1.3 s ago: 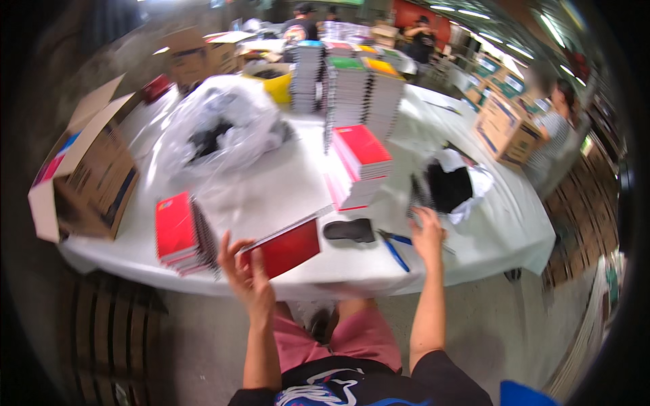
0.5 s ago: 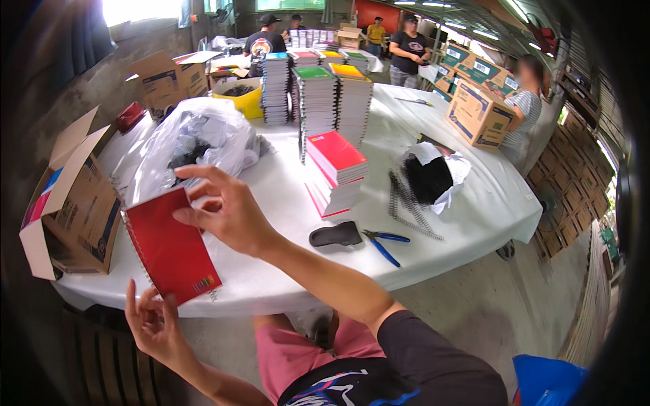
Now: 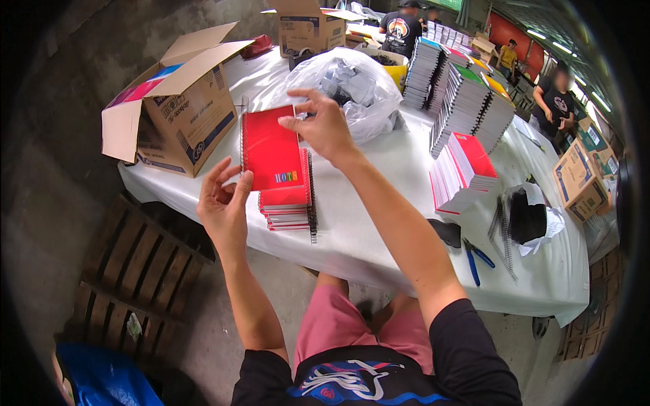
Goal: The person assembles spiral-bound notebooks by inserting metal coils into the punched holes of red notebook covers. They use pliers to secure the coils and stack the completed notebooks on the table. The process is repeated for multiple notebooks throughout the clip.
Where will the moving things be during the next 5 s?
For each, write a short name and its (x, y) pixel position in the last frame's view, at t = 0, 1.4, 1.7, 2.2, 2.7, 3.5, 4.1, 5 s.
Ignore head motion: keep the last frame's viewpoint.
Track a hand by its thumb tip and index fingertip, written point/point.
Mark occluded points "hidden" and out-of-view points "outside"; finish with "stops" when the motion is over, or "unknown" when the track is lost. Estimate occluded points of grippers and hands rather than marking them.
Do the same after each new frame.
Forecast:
red notebook: (271, 148) (291, 176) stops
red notebook: (474, 156) (477, 145) (413, 226) (406, 251) stops
metal spiral coil: hidden hidden hidden hidden (485, 211) (472, 216) (453, 257) (451, 262)
left hand: (247, 173)/(230, 157) (293, 205)/(271, 189) (426, 270)/(436, 245) (422, 267)/(405, 249) (426, 257)/(408, 251) (426, 257)/(409, 248) (428, 261)/(412, 249) (429, 263)/(413, 245)
right hand: (279, 123)/(290, 94) (480, 157)/(495, 146) (431, 234)/(436, 219) (479, 220)/(489, 205) (487, 227)/(489, 215) (469, 220)/(465, 208) (448, 257)/(447, 251) (441, 266)/(441, 242)

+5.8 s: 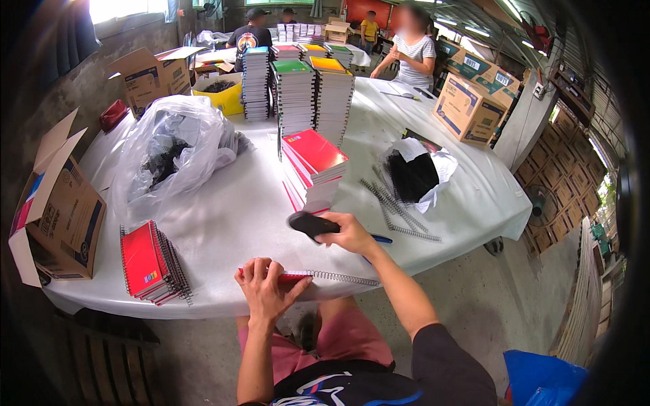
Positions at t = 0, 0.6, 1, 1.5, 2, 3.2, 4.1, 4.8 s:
red notebook: (276, 278) (287, 285) (280, 275) (288, 281) (289, 282) (290, 261) (286, 260) (275, 253)
black rubber pad: (313, 225) (315, 284) (312, 266) (304, 268) (279, 278) (292, 242) stops
blue-handled pliers: (380, 240) (380, 240) (380, 240) (380, 240) (380, 240) (375, 243) (319, 281) (325, 280)
metal spiral coil: (341, 277) (334, 287) (324, 274) (317, 278) (301, 279) (289, 252) (292, 254) (274, 249)
left hand: (307, 280)/(278, 275) (308, 284)/(277, 277) (303, 279)/(269, 268) (300, 277)/(265, 265) (303, 277)/(253, 253) (273, 265)/(233, 245) (290, 269)/(246, 253) (271, 264)/(223, 256)
right hand: (322, 239)/(312, 230) (324, 273)/(312, 269) (314, 265)/(299, 258) (301, 264)/(288, 257) (292, 265)/(281, 258) (368, 253)/(375, 229) (319, 297)/(313, 269) (325, 289)/(319, 264)

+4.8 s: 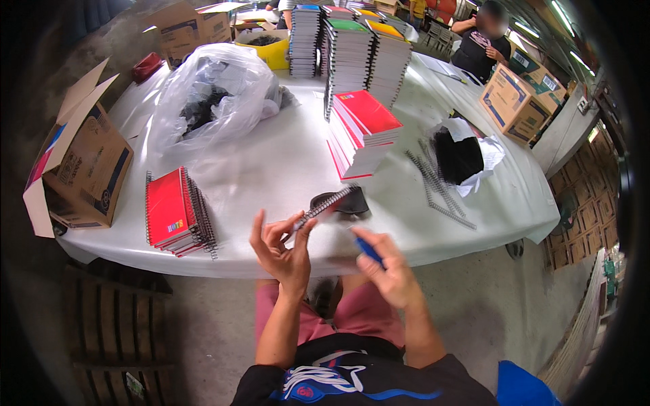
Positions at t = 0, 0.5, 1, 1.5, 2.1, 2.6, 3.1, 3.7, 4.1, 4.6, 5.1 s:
red notebook: (320, 212) (308, 224) (220, 143) (166, 208) (170, 203) (166, 208) stops
red notebook: (367, 113) (367, 113) (367, 113) (367, 113) (367, 113) (367, 113) (367, 113) (360, 123) (322, 236) (307, 234) (307, 231)
blue-handled pliers: (367, 249) (409, 216) stops
metal spiral coil: (322, 207) (299, 205) (222, 168) (142, 213) (148, 207) (146, 212) stops
metal spiral coil: hidden hidden hidden hidden hidden hidden hidden hidden hidden (447, 204) (438, 189)
left hand: (310, 223)/(262, 209) (250, 230)/(224, 215) (144, 253)/(130, 244) (150, 243)/(143, 227) (167, 230)/(140, 219) (174, 235)/(145, 220) (158, 243)/(124, 236) (275, 267)/(229, 248) (349, 242)/(332, 224) (341, 232)/(323, 229) (342, 230)/(324, 228)
right hand: (364, 258)/(360, 230) (350, 228)/(354, 196) (216, 118)/(198, 118) (160, 158)/(159, 156) (178, 143)/(169, 168) (172, 153)/(170, 175) (301, 83)/(319, 59) (370, 136)/(384, 120) (373, 243)/(370, 209) (422, 208)/(426, 202) (439, 190)/(442, 186)

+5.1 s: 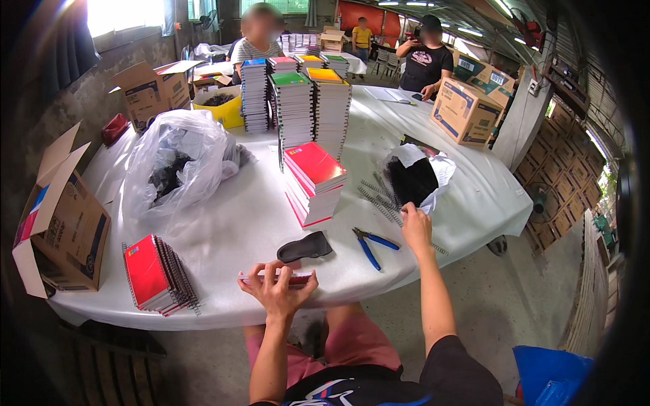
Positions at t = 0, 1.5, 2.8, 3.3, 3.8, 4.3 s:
metal spiral coil: (398, 214) (336, 263) (332, 268) (332, 265) (331, 274) (327, 280)
right hand: (399, 215)/(402, 210) (322, 265)/(311, 246) (323, 275)/(311, 254) (321, 275)/(311, 256) (318, 282)/(308, 262) (318, 278)/(314, 274)

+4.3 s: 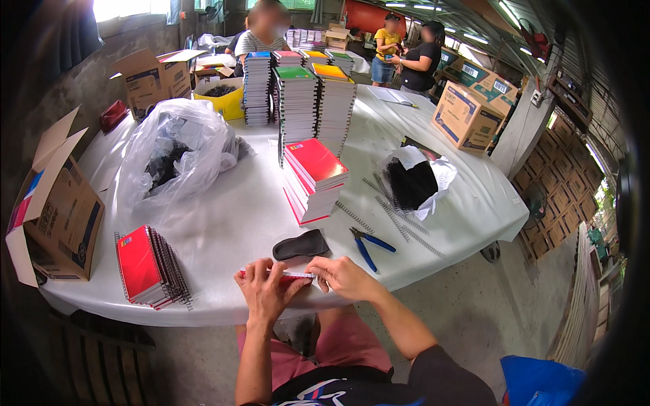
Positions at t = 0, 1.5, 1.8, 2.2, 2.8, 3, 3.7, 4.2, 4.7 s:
red notebook: (276, 277) (286, 290) (287, 286) (279, 284) (290, 281) (285, 280) (274, 257) (270, 256) (271, 251)
black rubber pad: (300, 245) (308, 296) (296, 271) (287, 295) (290, 242) (305, 248) stops
blue-handled pliers: (368, 244) (368, 244) (368, 244) (368, 244) (368, 244) (368, 244) (304, 278) (294, 280) (296, 292)
metal spiral coil: (323, 279) (332, 299) (320, 290) (307, 287) (298, 275) (295, 270) (281, 246) stops
left hand: (308, 282)/(282, 270) (302, 290)/(274, 280) (300, 288)/(265, 274) (296, 283)/(255, 267) (282, 273)/(256, 264) (263, 269)/(252, 266) (272, 259)/(222, 245) (275, 261)/(227, 247) (277, 267)/(246, 257)
right hand: (314, 276)/(310, 272) (321, 282)/(308, 275) (311, 276)/(296, 267) (300, 277)/(285, 268) (304, 251)/(295, 237) (334, 254)/(332, 227) (314, 293)/(308, 265) (304, 294)/(298, 268) (311, 294)/(297, 282)

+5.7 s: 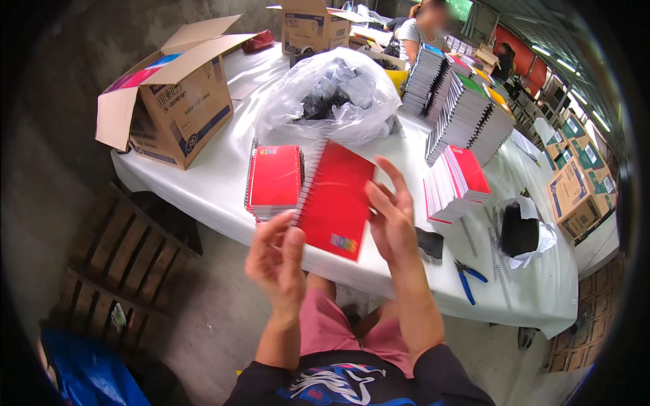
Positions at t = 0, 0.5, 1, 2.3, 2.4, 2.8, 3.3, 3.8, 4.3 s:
red notebook: (335, 200) (274, 172) stops
red notebook: (469, 171) (469, 171) (469, 171) (391, 255) (388, 257) (382, 252) (384, 252) stops
metal spiral coil: (309, 183) (249, 168) stops
metal spiral coil: (470, 238) (470, 238) hidden (454, 217) (453, 215) (471, 239) (446, 259) (431, 272) (438, 269)
left hand: (299, 232)/(287, 213) (251, 193)/(242, 182) (221, 195)/(212, 183) (414, 266)/(401, 255) (413, 266)/(402, 256) (410, 262)/(401, 253) (409, 264)/(399, 255) (408, 266)/(397, 253) (414, 269)/(404, 250)
right hand: (375, 190)/(380, 167) (292, 160)/(298, 148) (434, 145)/(455, 125) (451, 222)/(458, 204) (449, 219)/(456, 202) (460, 234)/(460, 221) (428, 261)/(427, 248) (419, 274)/(418, 261) (425, 267)/(427, 256)

